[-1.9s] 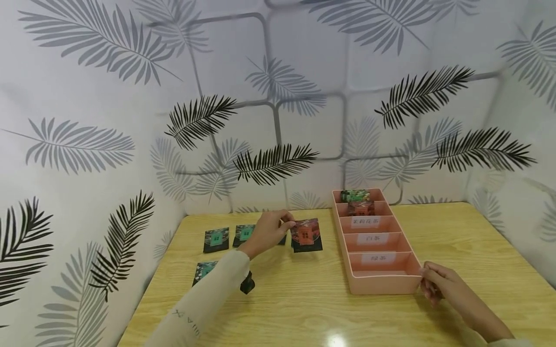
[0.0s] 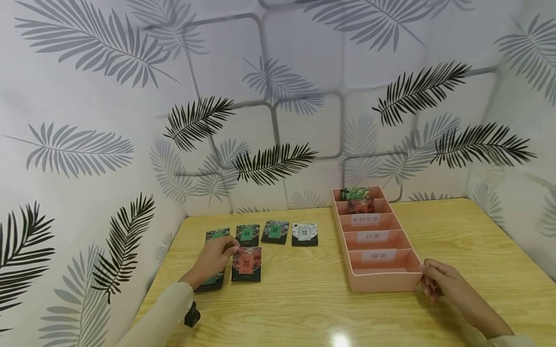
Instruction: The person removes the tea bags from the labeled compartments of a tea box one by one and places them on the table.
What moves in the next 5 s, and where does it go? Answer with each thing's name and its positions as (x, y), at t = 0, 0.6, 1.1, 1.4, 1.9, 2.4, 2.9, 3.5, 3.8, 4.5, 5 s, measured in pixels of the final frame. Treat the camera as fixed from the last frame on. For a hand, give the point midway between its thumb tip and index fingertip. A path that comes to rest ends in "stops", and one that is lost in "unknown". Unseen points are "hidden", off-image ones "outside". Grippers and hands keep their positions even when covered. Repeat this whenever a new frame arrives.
red tea bag: (247, 264) (237, 270) stops
left hand: (244, 242) (238, 248) (239, 249) (239, 250) (238, 248) (247, 239) (262, 232) (284, 220) (296, 215) (318, 208) (336, 203)

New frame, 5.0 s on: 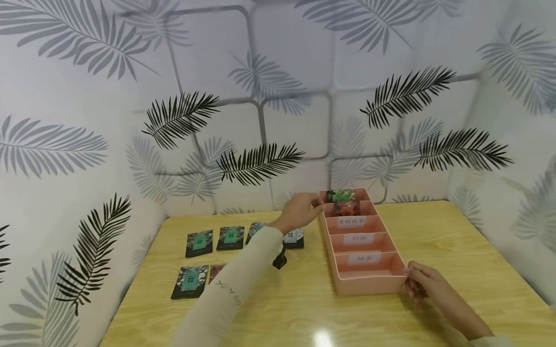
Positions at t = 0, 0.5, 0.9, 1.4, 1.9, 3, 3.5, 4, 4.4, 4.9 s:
red tea bag: (347, 209) (347, 209) (347, 209) (347, 209) (348, 210) (347, 210) (354, 212) (347, 212) (342, 211) (337, 204)
left hand: (323, 205) (332, 201) (332, 202) (337, 206) (336, 204) (331, 209) (337, 208) (337, 204) (336, 201) (330, 194)

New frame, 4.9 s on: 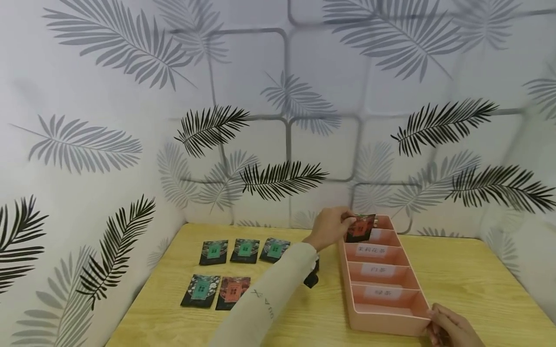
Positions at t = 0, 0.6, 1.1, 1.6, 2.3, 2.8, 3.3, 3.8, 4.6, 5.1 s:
red tea bag: (360, 227) (352, 229) (343, 244) (323, 255) (300, 274) (283, 284) (275, 289) (272, 288) (268, 291) (270, 293)
left hand: (352, 215) (343, 214) (334, 226) (315, 236) (294, 250) (280, 257) (272, 260) (268, 261) stops

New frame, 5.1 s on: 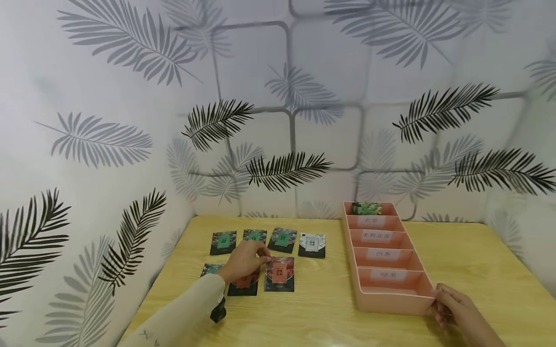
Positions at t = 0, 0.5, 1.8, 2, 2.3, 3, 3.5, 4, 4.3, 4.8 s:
left hand: (272, 252) (272, 252) (323, 218) (330, 213) (339, 209) (350, 205) (357, 202) (358, 206) (358, 207) (357, 202)

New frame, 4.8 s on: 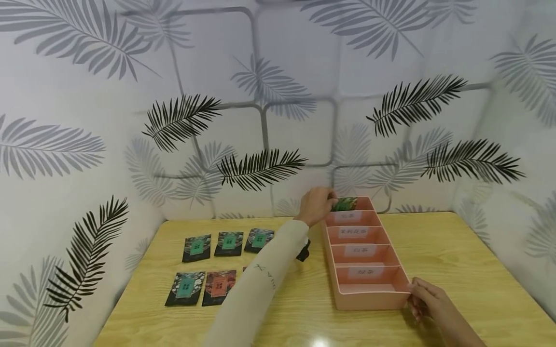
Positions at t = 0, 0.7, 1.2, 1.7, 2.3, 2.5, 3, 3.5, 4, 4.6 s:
green tea bag: (344, 203) (335, 199) (324, 203) (318, 216) (308, 226) (305, 233) (301, 253) (298, 268) (295, 277) (293, 276)
left hand: (334, 198) (323, 189) (311, 192) (304, 202) (296, 212) (293, 217) (290, 234) (287, 247) (284, 253) (283, 255)

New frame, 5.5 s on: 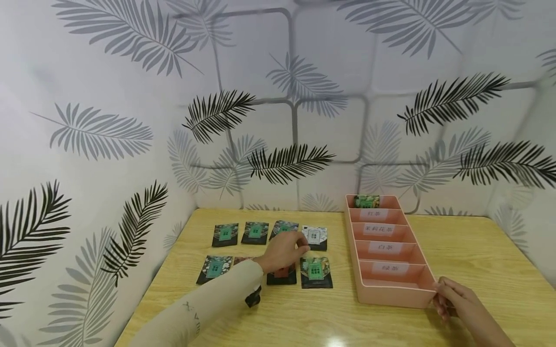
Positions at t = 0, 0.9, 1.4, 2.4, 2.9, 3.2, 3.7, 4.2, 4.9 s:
green tea bag: (367, 201) (367, 201) (367, 201) (369, 202) (368, 202) (369, 203) (370, 200) (363, 193) (343, 211)
left hand: (308, 242) (331, 209) (348, 200) (356, 198) (355, 199) (356, 199) (358, 194) (349, 185) (330, 198)

